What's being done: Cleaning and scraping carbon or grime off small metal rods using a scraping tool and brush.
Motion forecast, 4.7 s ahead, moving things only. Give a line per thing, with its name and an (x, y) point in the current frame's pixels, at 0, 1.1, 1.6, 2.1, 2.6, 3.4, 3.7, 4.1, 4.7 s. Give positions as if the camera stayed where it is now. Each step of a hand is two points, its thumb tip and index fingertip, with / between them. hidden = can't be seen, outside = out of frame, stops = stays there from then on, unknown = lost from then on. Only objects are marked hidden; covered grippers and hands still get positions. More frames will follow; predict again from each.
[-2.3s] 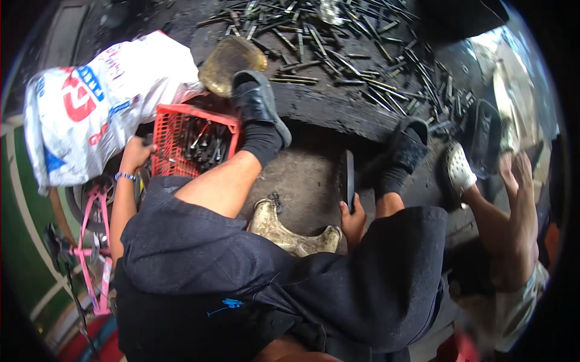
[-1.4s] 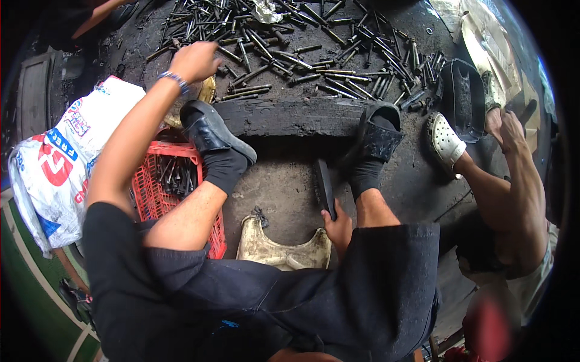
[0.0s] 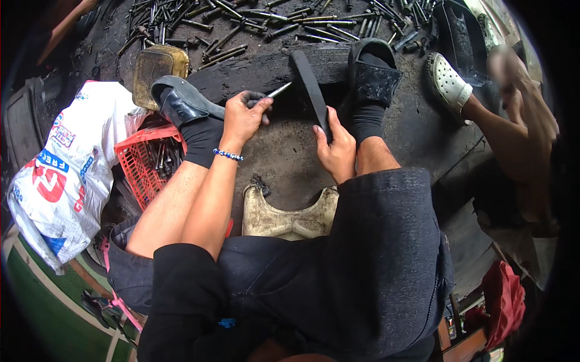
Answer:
black wire brush: (311, 91) (283, 112) (281, 117) (285, 114) (294, 116) (323, 129) (329, 129) (306, 100) (302, 94)
long shiny steel bolt: (275, 93) (280, 95) (280, 98) (283, 93) (262, 106) (278, 107) (285, 107) (265, 92) (267, 95)
left hand: (272, 99)/(265, 99) (265, 118)/(256, 106) (267, 119)/(260, 110) (260, 99)/(264, 116) (253, 96)/(261, 111) (278, 114)/(269, 115) (282, 107)/(274, 105) (262, 100)/(257, 106) (259, 111)/(252, 106)
right hand: (317, 130)/(327, 108) (306, 143)/(312, 118) (304, 149)/(309, 124) (307, 145)/(314, 119) (310, 146)/(316, 122) (328, 164)/(338, 146) (327, 164)/(337, 145) (312, 139)/(323, 115) (306, 135)/(316, 109)

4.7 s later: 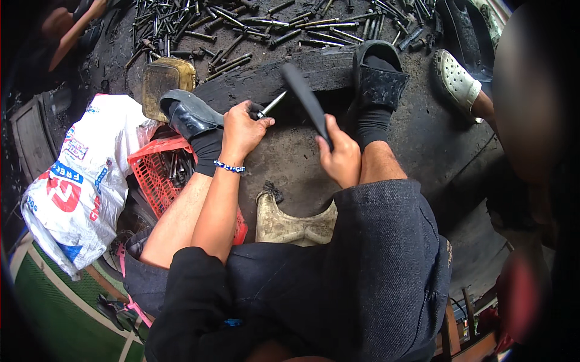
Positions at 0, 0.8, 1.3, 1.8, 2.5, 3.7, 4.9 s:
black wire brush: (307, 102) (297, 111) (287, 118) (290, 115) (298, 108) (317, 110) (321, 113)
left hand: (266, 120)/(259, 116) (261, 106)/(262, 119) (248, 104)/(259, 120) (248, 105)/(259, 120) (257, 114)/(247, 111) (254, 112)/(247, 113) (263, 114)/(251, 121)
right hand: (313, 143)/(322, 117) (313, 146)/(320, 119) (308, 149)/(312, 122) (310, 147)/(312, 121) (311, 148)/(313, 121) (318, 148)/(329, 127) (320, 148)/(333, 127)

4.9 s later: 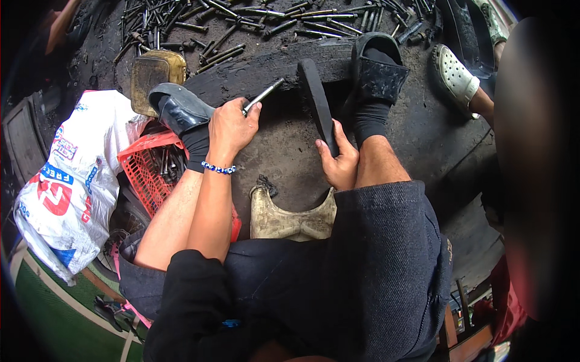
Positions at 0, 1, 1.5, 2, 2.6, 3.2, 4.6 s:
black wire brush: (318, 104) (284, 75) (297, 108) (296, 94) (299, 93) (333, 122) (285, 71)
long shiny steel bolt: (263, 95) (261, 88) (262, 90) (263, 87) (265, 87) (268, 84) (261, 82)
left hand: (258, 106)/(245, 113) (255, 93)/(245, 99) (255, 94)/(247, 100) (255, 94)/(246, 99) (257, 91)/(246, 96) (255, 91)/(246, 98) (254, 87)/(249, 90)
right hand: (318, 141)/(331, 119) (299, 117)/(309, 91) (304, 137)/(316, 113) (305, 129)/(315, 106) (302, 125)/(314, 102) (333, 155)/(344, 138) (294, 112)/(305, 88)

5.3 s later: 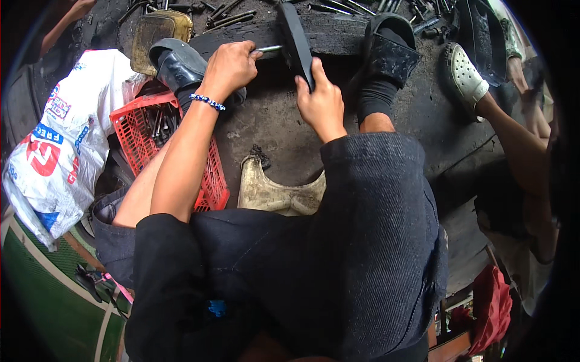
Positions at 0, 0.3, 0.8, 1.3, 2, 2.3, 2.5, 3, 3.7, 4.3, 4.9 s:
black wire brush: (297, 45) (296, 36) (301, 78) (309, 99) (325, 98) (327, 99) (290, 43) (306, 61) (290, 68) (327, 66) (329, 70)
long shiny steel bolt: (267, 50) (269, 48) (267, 57) (271, 54) (272, 58) (273, 56) (267, 56) (272, 51) (262, 55) (275, 65) (270, 59)
left hand: (258, 54)/(250, 57) (259, 53)/(253, 52) (259, 58)/(252, 59) (260, 57)/(250, 56) (256, 64)/(249, 69) (257, 60)/(253, 58) (257, 61)/(253, 61) (255, 57)/(252, 56) (251, 58)/(250, 56) (261, 72)/(253, 73) (259, 67)/(250, 64)
right hand: (302, 86)/(317, 65) (302, 76)/(316, 59) (303, 104)/(319, 80) (311, 132)/(323, 113) (324, 132)/(336, 117) (326, 132)/(338, 116) (301, 85)/(314, 63) (305, 93)/(320, 72) (296, 99)/(312, 74) (319, 107)/(336, 88) (319, 109)/(333, 92)

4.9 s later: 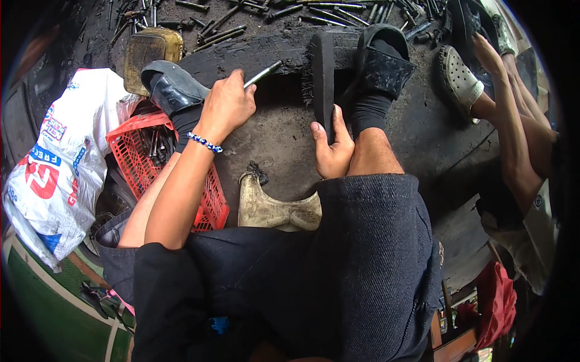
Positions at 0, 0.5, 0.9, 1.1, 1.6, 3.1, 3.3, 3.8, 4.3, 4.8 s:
black wire brush: (322, 83) (279, 61) (288, 78) (276, 51) (295, 88) hidden hidden hidden hidden hidden
long shiny steel bolt: (262, 74) (255, 72) (255, 72) (258, 68) (260, 71) (251, 61) outside (69, 90) (198, 181) hidden
left hand: (251, 83)/(242, 80) (251, 76)/(246, 79) (252, 76)/(247, 79) (252, 75)/(247, 79) (253, 76)/(248, 78) (245, 69)/(242, 55) (188, 21)/(196, 11) (67, 114)/(70, 101) (199, 185)/(202, 189) (152, 161)/(151, 162)
right hand: (314, 124)/(328, 105) (291, 100)/(301, 75) (297, 112)/(308, 88) (290, 98)/(302, 70) (299, 116)/(313, 90) (369, 148)/(381, 129) (430, 151)/(445, 127) (497, 138)/(504, 110) (488, 86)/(488, 61) (514, 112)/(507, 87)

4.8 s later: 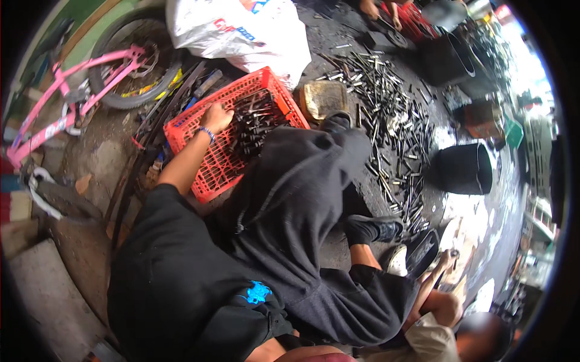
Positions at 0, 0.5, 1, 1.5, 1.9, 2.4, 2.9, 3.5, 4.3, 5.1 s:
long dark grimy bolt: hidden hidden hidden (358, 141) (358, 141) (358, 141) (362, 142) (343, 181) (346, 180) (350, 176)
left hand: (235, 112)/(227, 110) (276, 59)/(272, 60) (381, 97)/(378, 90) (343, 133)/(340, 127) (338, 133)/(337, 128) (336, 136)/(334, 131) (357, 135)/(350, 131) (331, 178)/(327, 182) (336, 183)/(331, 180) (345, 173)/(341, 172)
right hand: (433, 254)/(432, 251) (442, 266)/(435, 262) (427, 262)/(450, 255) (376, 216)/(391, 216) (439, 264)/(452, 252) (433, 271)/(450, 263) (433, 264)/(446, 252) (341, 223)/(354, 219) (344, 221)/(356, 218) (341, 222)/(351, 222)

